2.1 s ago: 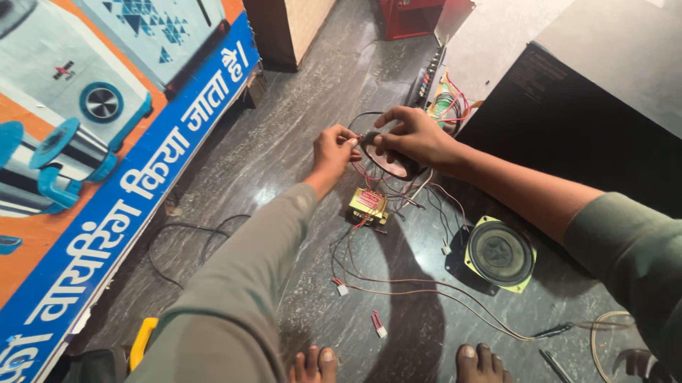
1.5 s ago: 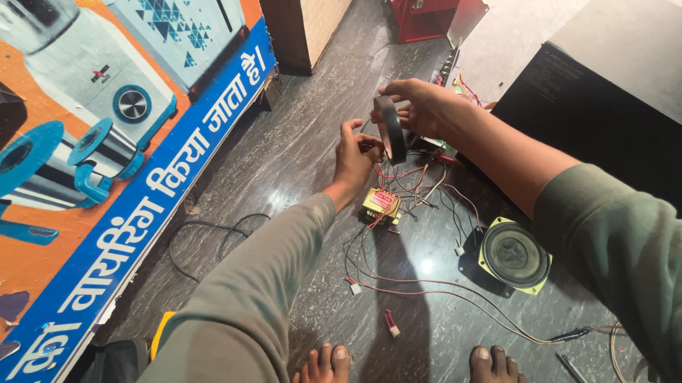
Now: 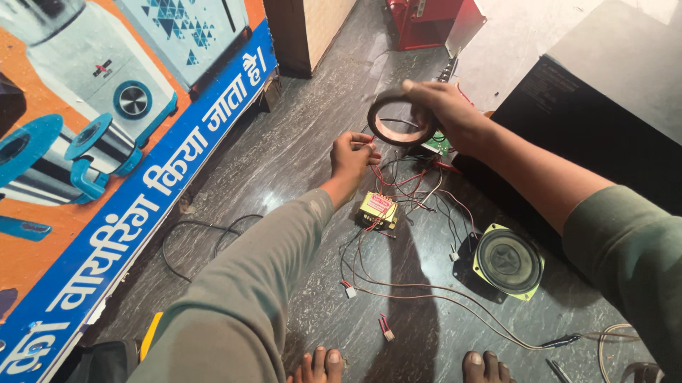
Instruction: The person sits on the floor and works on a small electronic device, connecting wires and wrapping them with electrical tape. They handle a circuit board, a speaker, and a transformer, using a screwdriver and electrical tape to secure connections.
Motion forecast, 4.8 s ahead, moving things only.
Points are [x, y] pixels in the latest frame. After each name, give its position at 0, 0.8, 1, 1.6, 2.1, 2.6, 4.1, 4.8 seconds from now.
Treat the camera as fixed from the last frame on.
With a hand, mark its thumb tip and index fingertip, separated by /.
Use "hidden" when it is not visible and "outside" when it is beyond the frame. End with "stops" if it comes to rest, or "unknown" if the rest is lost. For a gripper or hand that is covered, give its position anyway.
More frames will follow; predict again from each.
black electrical tape roll: [402, 119] [399, 128] [384, 133] [384, 130] [384, 134] [389, 141] [402, 123] [379, 133]
black power cord: [229, 229] [228, 229] [229, 229] [229, 229] [227, 229] [227, 230] [228, 230] [207, 226]
left hand: [373, 143]/[370, 139] [376, 146]/[374, 143] [379, 148]/[373, 145] [380, 145]/[372, 139] [379, 144]/[374, 140] [378, 139]/[374, 139] [385, 157]/[368, 128] [392, 148]/[366, 134]
right hand: [410, 88]/[413, 107] [400, 125]/[396, 122] [399, 150]/[389, 137] [405, 149]/[394, 132] [402, 151]/[392, 135] [399, 152]/[395, 137] [406, 88]/[404, 116] [407, 154]/[392, 149]

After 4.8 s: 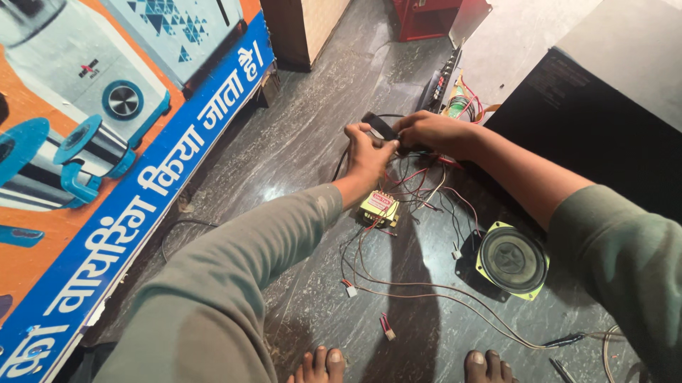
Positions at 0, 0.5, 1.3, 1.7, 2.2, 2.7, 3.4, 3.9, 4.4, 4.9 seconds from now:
black electrical tape roll: [380, 128] [391, 151] [380, 138] [408, 108] [390, 146] [396, 157] [417, 118] [389, 143] [400, 160] [401, 157]
red transformer wires: [388, 178] [379, 177] [371, 168] [395, 174] [391, 179] [380, 173] [396, 177] [394, 183] [396, 185] [383, 176]
black power cord: [208, 223] [207, 224] [210, 225] [211, 224] [212, 223] [210, 223] [226, 227] [224, 226] [215, 225] [216, 225]
left hand: [394, 143]/[367, 129] [369, 137]/[366, 139] [360, 138]/[362, 144] [407, 148]/[417, 147] [404, 151]/[385, 135] [370, 138]/[365, 140] [402, 147]/[410, 144] [392, 143]/[387, 154] [386, 148]/[387, 134] [389, 139]/[381, 135]
right hand: [409, 149]/[394, 144] [394, 155]/[392, 147] [381, 140]/[374, 132] [398, 60]/[394, 69] [391, 123]/[387, 131] [383, 147]/[381, 148] [411, 72]/[401, 74] [396, 107]/[384, 128] [395, 143]/[390, 142] [393, 147]/[391, 146]

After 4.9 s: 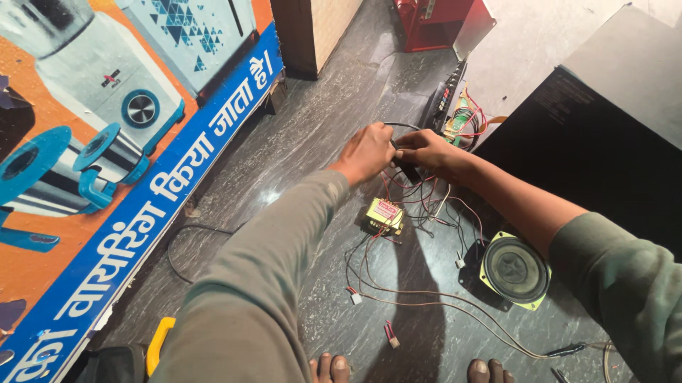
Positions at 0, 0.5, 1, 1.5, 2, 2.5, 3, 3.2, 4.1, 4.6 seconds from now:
black electrical tape roll: [405, 165] [390, 160] [384, 162] [387, 164] [385, 163] [384, 168] [383, 166] [384, 166] [393, 164] [383, 165]
red-handled wire cutter: hidden hidden [448, 171] [443, 177] [432, 119] [390, 155] [388, 150] [390, 149] [400, 130] [386, 149]
black power cord: [220, 230] [202, 225] [199, 227] [202, 232] [207, 229] [230, 233] stops
left hand: [393, 147]/[385, 142] [380, 140]/[378, 145] [374, 143]/[371, 140] [378, 143]/[378, 147] [375, 139]/[377, 149] [380, 140]/[376, 142] [374, 143]/[375, 143] [376, 145]/[377, 145] [381, 142]/[380, 138] [371, 141]/[373, 139]
right hand: [397, 155]/[394, 154] [423, 149]/[418, 136] [468, 199]/[448, 170] [437, 180]/[443, 188] [434, 124]/[425, 139] [389, 158]/[390, 173] [390, 151]/[399, 145] [394, 151]/[396, 150] [395, 133]/[396, 148] [386, 155]/[391, 169]

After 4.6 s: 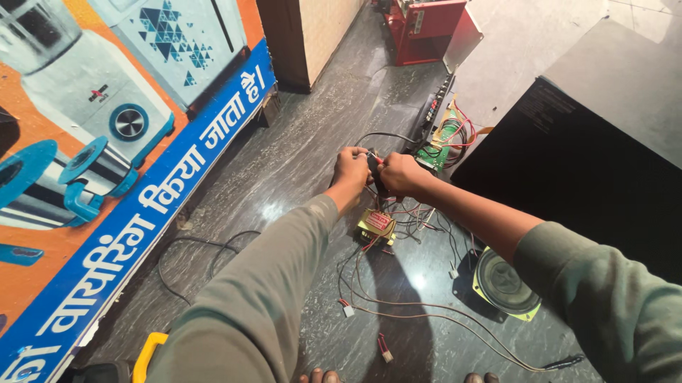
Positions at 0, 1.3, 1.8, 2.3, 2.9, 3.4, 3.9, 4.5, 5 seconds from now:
black electrical tape roll: [377, 177] [381, 175] [374, 176] [375, 175] [386, 176] [385, 178] [383, 165] [391, 142] [399, 132]
red-handled wire cutter: [379, 161] [382, 159] [372, 157] [380, 155] [402, 154] hidden hidden hidden hidden
red transformer wires: [374, 198] [378, 198] [377, 200] [381, 210] [382, 201] [380, 195] [389, 192] [389, 193] [383, 182]
left hand: [365, 153]/[367, 150] [366, 155]/[368, 152] [358, 159]/[363, 158] [361, 158]/[371, 158] [372, 155]/[373, 151] [375, 152]/[377, 150] [368, 143]/[370, 143] [379, 156]/[382, 159] [377, 149]/[387, 157]
right hand: [379, 166]/[385, 180] [385, 161]/[389, 166] [377, 165]/[385, 168] [381, 162]/[383, 177] [401, 156]/[408, 163] [380, 154]/[376, 170] [375, 138]/[370, 147] [389, 118]/[392, 136] [398, 104]/[395, 127]

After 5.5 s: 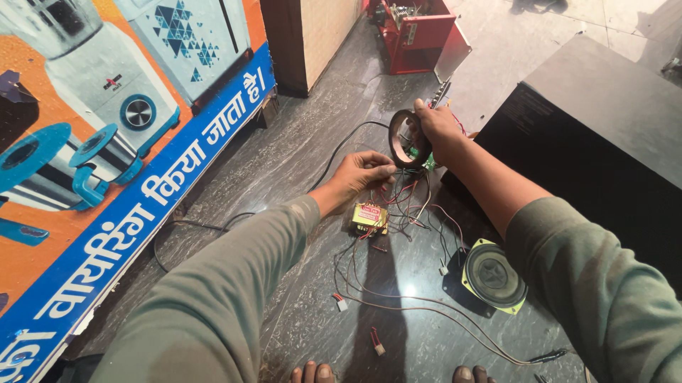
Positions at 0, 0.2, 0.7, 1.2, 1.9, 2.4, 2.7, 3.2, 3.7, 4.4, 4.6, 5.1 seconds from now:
black electrical tape roll: [409, 139] [412, 137] [425, 138] [427, 145] [436, 141] [418, 138] [412, 124] [419, 120] [431, 120] [418, 127] [418, 120] [426, 159]
left hand: [391, 168]/[392, 165] [383, 174]/[377, 166] [359, 146]/[372, 152] [379, 142]/[382, 167] [431, 135]/[422, 135] [410, 135]/[402, 132] [408, 120]/[398, 118] [412, 108]/[401, 109] [409, 125]/[413, 112] [400, 126]/[403, 122] [396, 111]/[404, 108] [408, 172]/[402, 165]
right hand: [415, 100]/[410, 122] [411, 98]/[414, 121] [415, 131]/[419, 133] [425, 144]/[425, 140] [426, 151]/[428, 148] [414, 151]/[419, 138] [412, 142]/[413, 129] [409, 133]/[416, 117] [427, 137]/[432, 122] [421, 147]/[421, 131] [419, 138]/[422, 120] [429, 176]/[436, 159]

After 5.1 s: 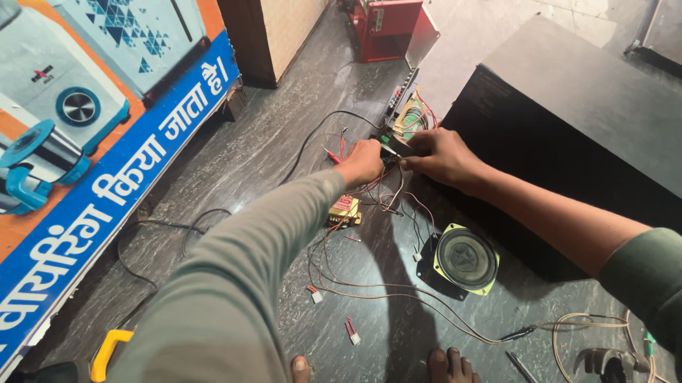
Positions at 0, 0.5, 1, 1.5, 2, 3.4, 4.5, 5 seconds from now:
black electrical tape roll: [397, 147] [398, 146] [397, 155] [384, 152] [381, 152] [386, 156] [389, 153] [381, 157]
left hand: [383, 160]/[377, 154] [371, 150]/[371, 156] [381, 157]/[385, 159] [376, 156]/[375, 158] [372, 158]/[360, 144] [379, 152]/[377, 147] [381, 145]/[375, 138] [367, 149]/[365, 146]
right hand: [402, 164]/[408, 147] [405, 158]/[405, 154] [399, 162]/[401, 161] [387, 170]/[389, 154] [384, 173]/[385, 151] [388, 171]/[391, 159] [391, 167]/[395, 155] [379, 175]/[385, 163]

